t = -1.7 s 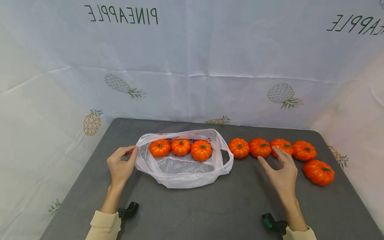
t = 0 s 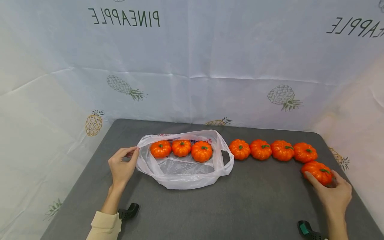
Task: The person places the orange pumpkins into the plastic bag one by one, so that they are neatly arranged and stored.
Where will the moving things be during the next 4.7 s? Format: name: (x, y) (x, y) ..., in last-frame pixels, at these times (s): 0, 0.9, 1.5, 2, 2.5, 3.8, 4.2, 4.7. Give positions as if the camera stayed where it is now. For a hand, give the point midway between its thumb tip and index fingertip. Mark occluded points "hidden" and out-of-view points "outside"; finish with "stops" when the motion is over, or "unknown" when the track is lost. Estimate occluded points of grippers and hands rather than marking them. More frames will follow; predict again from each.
orange pumpkin: (317, 173) (313, 173) (314, 171) (296, 161) (275, 156) (198, 154) (180, 158) (168, 161)
right hand: (326, 172) (322, 173) (320, 169) (300, 162) (277, 156) (196, 155) (178, 159) (165, 161)

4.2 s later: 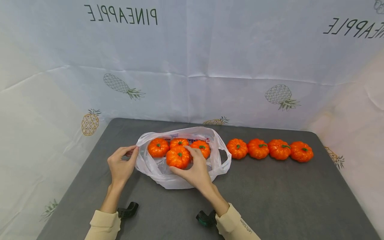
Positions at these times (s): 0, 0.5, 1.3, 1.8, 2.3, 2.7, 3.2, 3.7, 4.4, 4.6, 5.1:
orange pumpkin: (178, 157) (166, 160) (162, 164) stops
right hand: (176, 158) (163, 160) (159, 166) (159, 167) (159, 167) (158, 167) (157, 167) (157, 168) (171, 159) (183, 155) (209, 147)

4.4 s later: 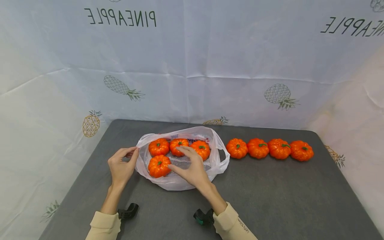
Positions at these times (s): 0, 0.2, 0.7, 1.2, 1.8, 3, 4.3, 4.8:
orange pumpkin: (237, 149) (237, 149) (237, 149) (237, 149) (237, 148) (236, 152) (220, 146) (203, 152)
right hand: (171, 159) (183, 155) (209, 147) (232, 141) (237, 144) (235, 152) (218, 146) (200, 153)

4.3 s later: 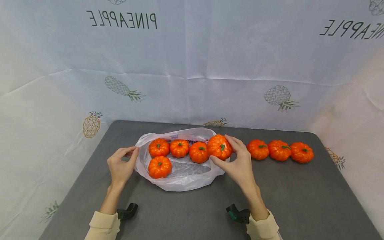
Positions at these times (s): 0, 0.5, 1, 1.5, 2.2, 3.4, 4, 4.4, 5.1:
orange pumpkin: (220, 147) (203, 153) (186, 159) (179, 165) stops
right hand: (218, 147) (200, 154) (183, 161) (176, 166) (177, 166) (175, 166) (174, 167) (174, 165) (207, 147)

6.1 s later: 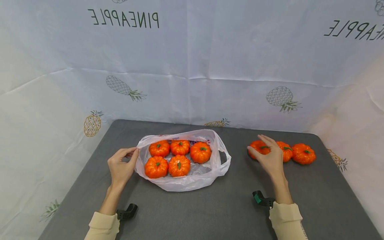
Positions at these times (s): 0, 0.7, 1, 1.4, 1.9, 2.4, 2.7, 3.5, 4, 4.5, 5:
orange pumpkin: (259, 149) (258, 152) (253, 155) (252, 155) (243, 150) (222, 151) (212, 154) (199, 162) (200, 166) stops
right hand: (255, 143) (258, 149) (254, 153) (252, 154) (244, 149) (222, 152) (209, 155) (195, 163) (198, 167) stops

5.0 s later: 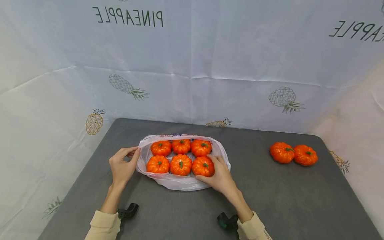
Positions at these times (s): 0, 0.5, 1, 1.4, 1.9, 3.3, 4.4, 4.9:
orange pumpkin: (282, 153) (282, 153) (282, 153) (282, 153) (282, 153) (282, 153) (266, 155) (264, 154)
right hand: (201, 167) (201, 168) (200, 168) (201, 166) (215, 155) (276, 145) (265, 153) (265, 156)

